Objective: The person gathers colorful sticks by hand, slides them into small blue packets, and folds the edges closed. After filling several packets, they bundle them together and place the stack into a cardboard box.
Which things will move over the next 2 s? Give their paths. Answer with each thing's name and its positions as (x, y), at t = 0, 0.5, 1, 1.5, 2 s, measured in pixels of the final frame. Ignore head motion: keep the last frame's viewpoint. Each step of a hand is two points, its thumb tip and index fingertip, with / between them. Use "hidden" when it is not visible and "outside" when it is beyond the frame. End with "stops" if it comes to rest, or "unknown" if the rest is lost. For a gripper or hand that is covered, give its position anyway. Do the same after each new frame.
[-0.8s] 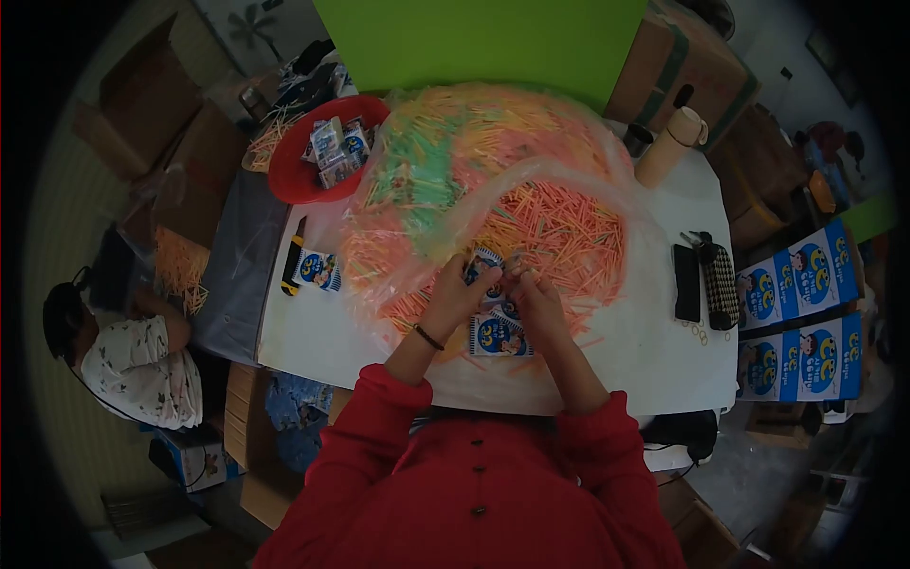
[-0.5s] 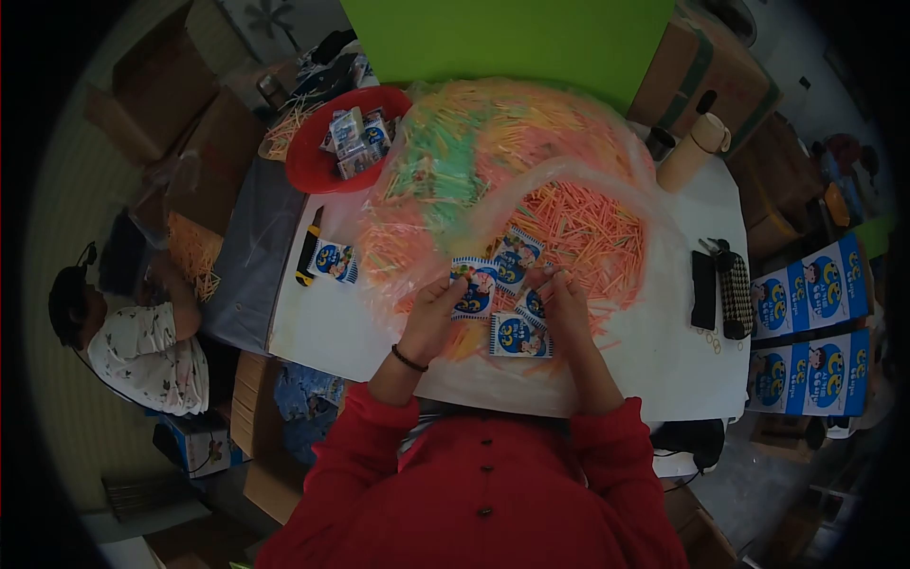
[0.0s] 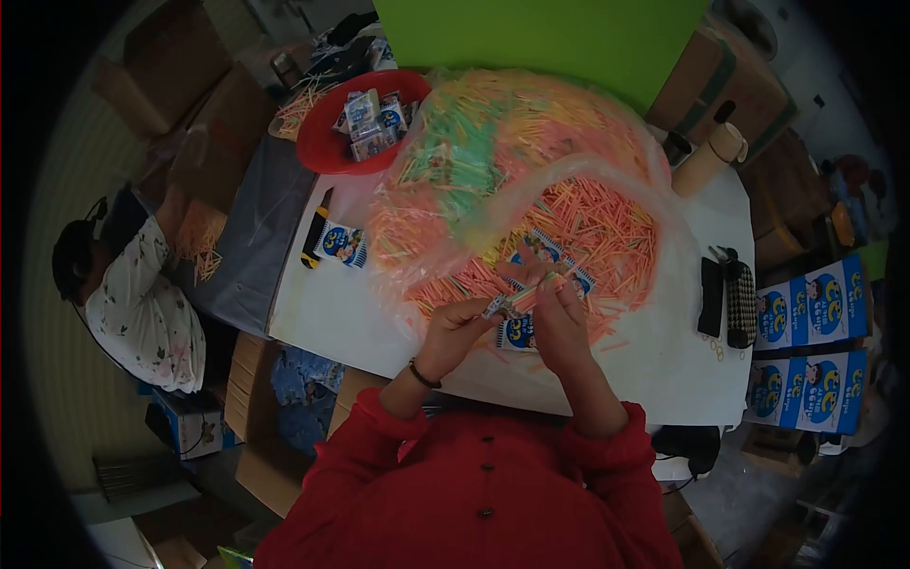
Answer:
small blue packet: (499, 306) (487, 319) (487, 315) (387, 311) (360, 294)
small bunch of pink sticks: (528, 293) (509, 304) (511, 303) hidden hidden
left hand: (496, 320)/(504, 308) (492, 331)/(504, 315) (478, 329)/(490, 311) (382, 317)/(390, 303) (519, 280)/(513, 261)
right hand: (545, 278)/(529, 283) (506, 317)/(490, 299) (521, 294)/(515, 281) (542, 333)/(538, 306) (653, 283)/(653, 277)

